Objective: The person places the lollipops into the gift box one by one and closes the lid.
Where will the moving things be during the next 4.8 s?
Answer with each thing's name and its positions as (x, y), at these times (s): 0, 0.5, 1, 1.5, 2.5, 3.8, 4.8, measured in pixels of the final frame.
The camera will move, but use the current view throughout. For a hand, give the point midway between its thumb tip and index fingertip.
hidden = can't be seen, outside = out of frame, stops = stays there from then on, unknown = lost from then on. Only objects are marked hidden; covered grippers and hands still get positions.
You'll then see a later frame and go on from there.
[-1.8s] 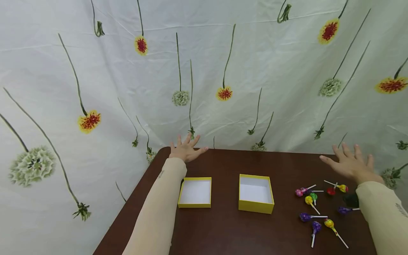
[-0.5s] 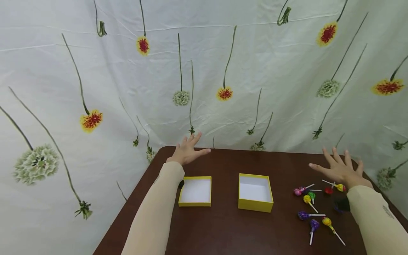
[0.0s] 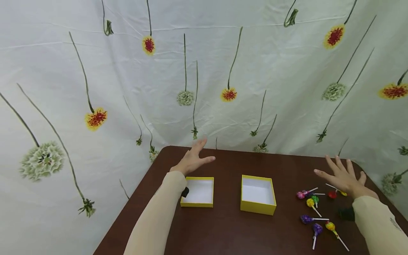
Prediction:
left hand: (202, 147) (208, 151) (217, 157) (224, 167) (236, 183) (238, 192) (237, 193)
right hand: (313, 161) (312, 164) (304, 172) (296, 183) (294, 190) (293, 198) (286, 191)

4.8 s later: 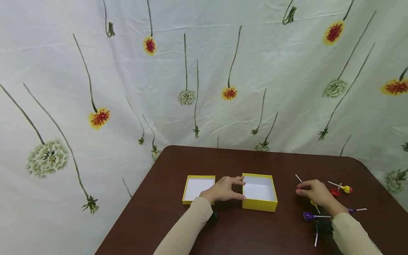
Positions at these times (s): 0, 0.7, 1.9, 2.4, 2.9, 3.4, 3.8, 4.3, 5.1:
pink lollipop: (298, 192) (288, 184) (262, 179) (256, 183) (252, 186) (250, 192) (247, 194) (247, 195) hidden
right hand: (287, 189) (277, 183) (251, 178) (246, 183) (242, 186) (240, 192) (238, 196) stops

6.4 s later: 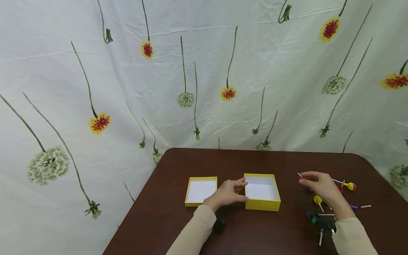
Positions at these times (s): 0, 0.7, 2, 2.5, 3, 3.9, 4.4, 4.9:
purple lollipop: (310, 187) (310, 187) (308, 186) (309, 179) (306, 179) (303, 174) (299, 172) (294, 171)
right hand: (290, 177) (305, 181) (303, 188) (304, 181) (300, 179) (298, 173) (293, 170) (286, 166)

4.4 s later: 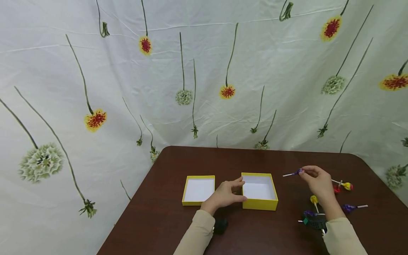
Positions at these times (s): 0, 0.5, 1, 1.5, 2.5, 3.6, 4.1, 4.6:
purple lollipop: (298, 172) (293, 171) (281, 168) (262, 173) (247, 187) (246, 193) stops
right hand: (291, 170) (284, 165) (270, 165) (252, 173) (238, 186) (237, 193) stops

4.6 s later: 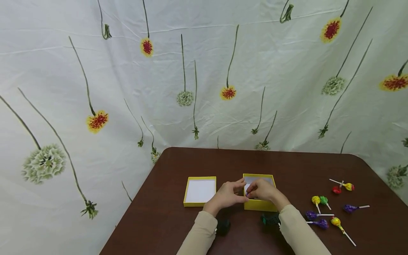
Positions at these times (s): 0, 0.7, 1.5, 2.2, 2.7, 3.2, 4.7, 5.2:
yellow lollipop: (316, 201) (316, 201) (316, 201) (311, 202) (308, 203) (307, 198) (274, 175) (257, 179)
right hand: (239, 195) (257, 176) (302, 182) (302, 195) (299, 199) (299, 192) (264, 173) (248, 178)

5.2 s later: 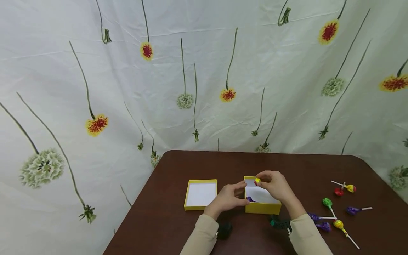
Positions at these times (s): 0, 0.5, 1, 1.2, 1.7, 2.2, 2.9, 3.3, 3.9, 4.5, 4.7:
yellow lollipop: (258, 181) (251, 187) (248, 189) (248, 191) (248, 192) (250, 193) stops
right hand: (249, 181) (242, 187) (240, 190) (240, 191) (240, 192) (243, 188) (278, 185) (311, 188) (319, 199) (315, 202) (315, 200)

